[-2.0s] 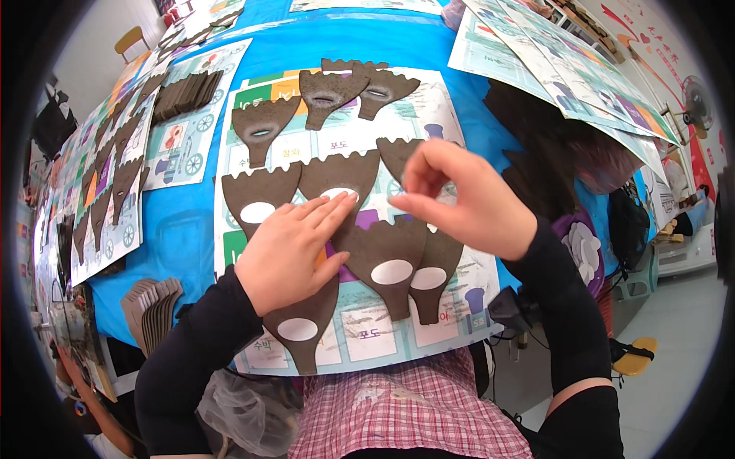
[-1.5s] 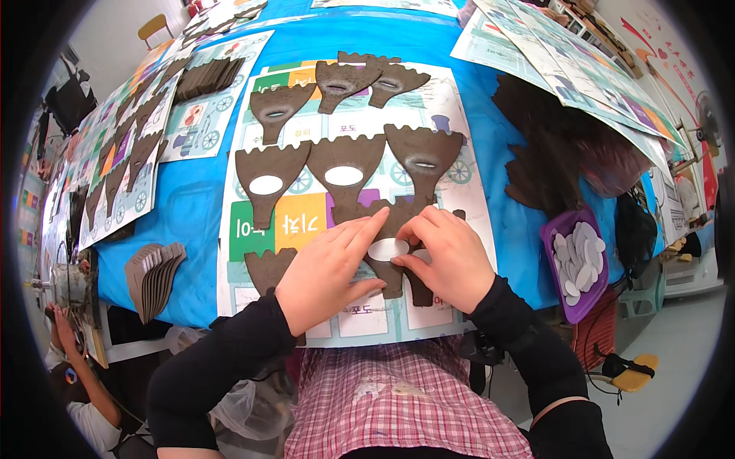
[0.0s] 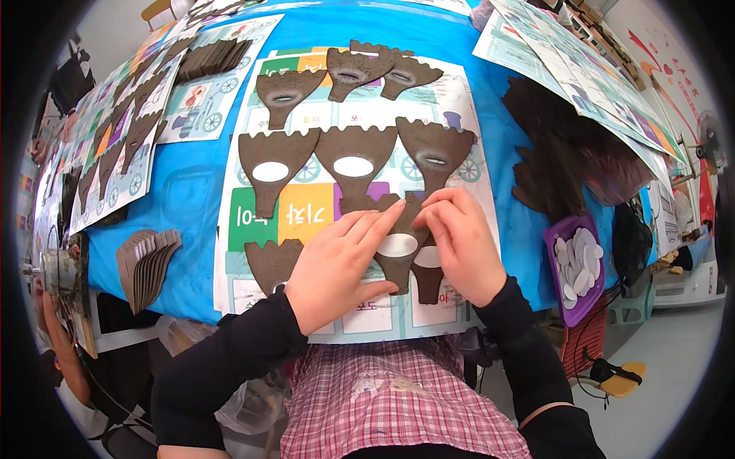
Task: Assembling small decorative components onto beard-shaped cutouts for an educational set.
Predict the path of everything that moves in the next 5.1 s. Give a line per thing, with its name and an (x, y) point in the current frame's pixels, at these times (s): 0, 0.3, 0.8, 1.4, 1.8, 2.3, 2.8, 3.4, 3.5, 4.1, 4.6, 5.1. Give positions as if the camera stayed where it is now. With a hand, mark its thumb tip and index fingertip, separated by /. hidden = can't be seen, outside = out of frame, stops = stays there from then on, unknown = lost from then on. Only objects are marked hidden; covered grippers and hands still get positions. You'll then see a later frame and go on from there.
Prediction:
white oval patch: (397, 244) (395, 245) (395, 246) (395, 244) (391, 266) (396, 242) stops
white oval patch: hidden hidden hidden hidden hidden hidden hidden hidden hidden hidden (463, 166) (451, 146)
white oval patch: hidden hidden hidden hidden hidden hidden hidden hidden hidden hidden (451, 169) (410, 140)
right hand: (425, 231)/(419, 226) (425, 254)/(421, 240) (409, 247)/(421, 236) (421, 258)/(421, 238) (420, 274)/(420, 272) (417, 237)/(423, 235) (412, 239)/(422, 238) (506, 243)/(524, 234) (558, 254)/(567, 247) (584, 266)/(589, 258) (482, 173)/(480, 170) (468, 156)/(465, 155)

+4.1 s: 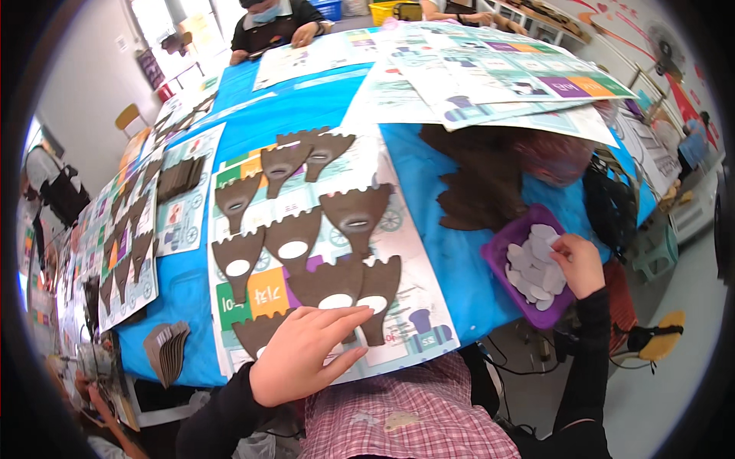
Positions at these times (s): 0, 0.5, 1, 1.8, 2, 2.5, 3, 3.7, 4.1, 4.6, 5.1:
white oval patch: hidden (363, 223) (355, 205) (358, 210) (360, 224) (362, 224) (359, 221) hidden hidden hidden hidden
white oval patch: hidden (359, 231) (327, 217) (348, 253) (350, 279) (349, 273) (352, 261) (246, 201) (250, 206) (252, 208) (243, 209)
left hand: (359, 352)/(369, 311) (346, 257)/(352, 228) (316, 217)/(327, 218) (332, 251)/(333, 244) (337, 279)/(339, 269) (335, 272)/(339, 260) (331, 257)/(343, 241) (250, 251)/(244, 230) (250, 254)/(243, 231) unknown
right hand: (554, 258)/(557, 248) (383, 225)/(385, 220) (374, 211)/(376, 210) (373, 209)/(377, 211) (371, 217)/(379, 217) (369, 216)/(383, 220) (367, 214)/(391, 207) (248, 196)/(260, 196) (249, 199)/(263, 200) stops

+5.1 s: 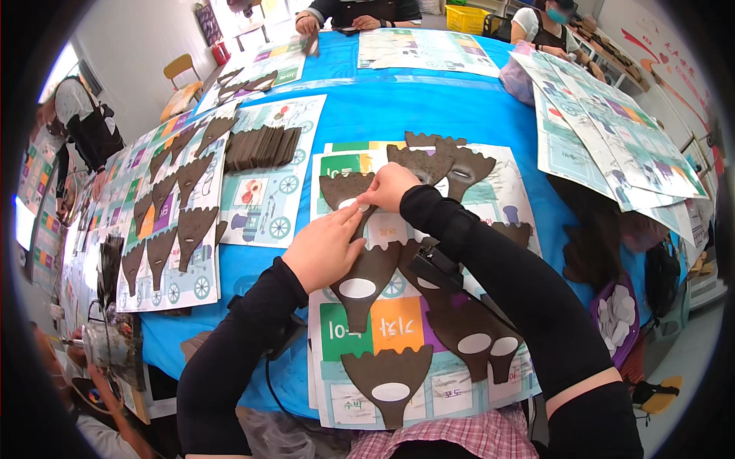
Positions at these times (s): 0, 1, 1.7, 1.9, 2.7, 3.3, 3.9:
white oval patch: hidden hidden (623, 293) (601, 290) (452, 175) (418, 193) (415, 197)
left hand: (360, 243)/(360, 212) (346, 225)/(348, 196) (475, 336)/(485, 326) outside (429, 271)/(431, 233) (433, 274)/(424, 227) (434, 277)/(423, 228)
right hand: (361, 202)/(373, 200) (573, 309)/(574, 303) (620, 292)/(619, 292) (612, 287)/(602, 284) (466, 168)/(452, 171) (427, 186)/(435, 195) (426, 189)/(434, 199)

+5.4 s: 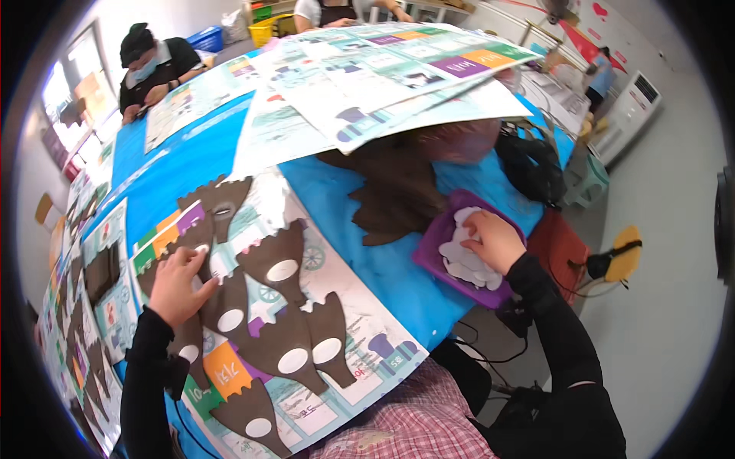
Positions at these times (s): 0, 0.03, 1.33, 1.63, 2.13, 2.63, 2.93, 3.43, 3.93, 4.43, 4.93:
white oval patch: hidden hidden (234, 192) (246, 201) (240, 207) (226, 208) stops
printed board with beard cutouts: (249, 326) (249, 326) (249, 326) (249, 326) (249, 326) (249, 326) (249, 326) (249, 326) (238, 325) (197, 331) hidden
left hand: (214, 284)/(201, 254) (214, 286)/(200, 255) (264, 267)/(247, 230) (265, 270)/(246, 228) (262, 272)/(245, 229) (249, 249)/(235, 214) (252, 234)/(239, 198) (213, 448)/(187, 427) outside/(215, 429) (298, 446)/(279, 423) unknown
right hand: (466, 243)/(469, 230) (466, 244)/(468, 231) (239, 183)/(253, 187) (249, 193)/(264, 193) (245, 198)/(262, 198) (242, 186)/(259, 188) (253, 163)/(264, 161) (403, 322)/(398, 288) (381, 335)/(364, 305) (376, 382)/(352, 340) (209, 368)/(193, 339)

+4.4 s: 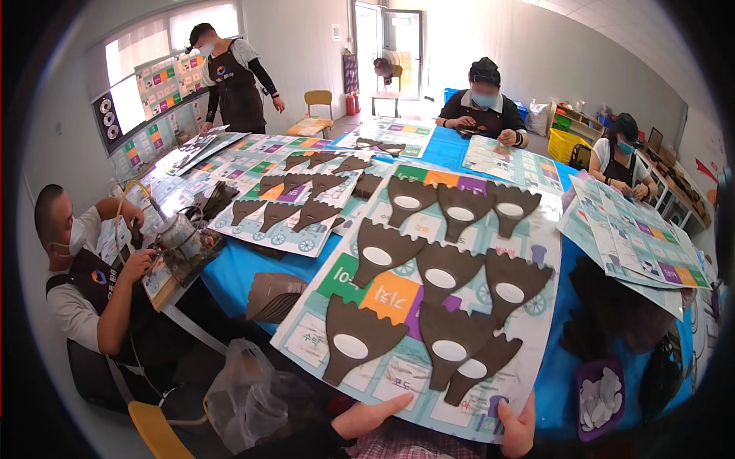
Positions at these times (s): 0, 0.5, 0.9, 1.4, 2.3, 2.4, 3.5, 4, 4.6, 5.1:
printed board with beard cutouts: (436, 287) (281, 134) (234, 136) (254, 164) stops
thick stack of brown beard cutouts: (273, 296) (273, 296) (273, 296) (273, 296) (273, 296) (273, 296) (273, 296) (368, 292) (371, 277) (621, 383)
small stack of brown beard cutouts: hidden hidden hidden (287, 302) (287, 302) (287, 302) (280, 275) (323, 281) hidden hidden
left hand: (404, 395)/(408, 375) (270, 202)/(276, 192) (227, 150)/(224, 142) (311, 246)/(322, 240) (409, 371)/(418, 361) (412, 370)/(422, 360) (266, 302)/(261, 271) (330, 301)/(326, 271) (353, 323)/(343, 287) (463, 395)/(485, 372)
right hand: (501, 404)/(515, 373) (439, 305)/(434, 287) (417, 345)/(419, 321) (412, 337)/(407, 324) (616, 320)/(613, 308) (607, 326)/(603, 315) (396, 349)/(394, 336) (405, 314)/(397, 310) (348, 289)/(379, 277) (621, 422)/(636, 386)

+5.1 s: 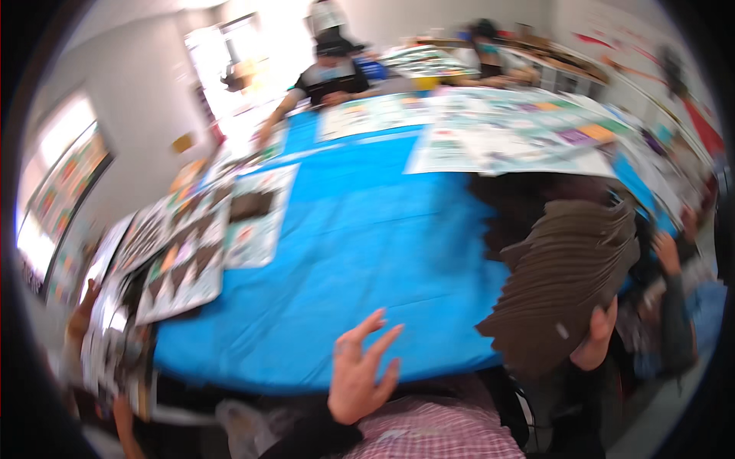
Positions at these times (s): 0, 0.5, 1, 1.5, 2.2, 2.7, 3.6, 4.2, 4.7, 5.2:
thick stack of brown beard cutouts: (559, 281) (678, 304) (661, 188) (651, 178) (653, 186) (652, 188) (650, 187) (653, 180) hidden hidden
left hand: (393, 364)/(397, 334) (405, 333)/(406, 311) (419, 339)/(407, 315) stops
right hand: (594, 313)/(592, 264) (691, 316)/(694, 308) (674, 184)/(670, 182) (661, 172)/(658, 174) (664, 180)/(662, 178) (664, 181)/(662, 179) (661, 180)/(659, 179) (665, 177)/(661, 174) (654, 146)/(652, 137) (531, 189)/(525, 149)

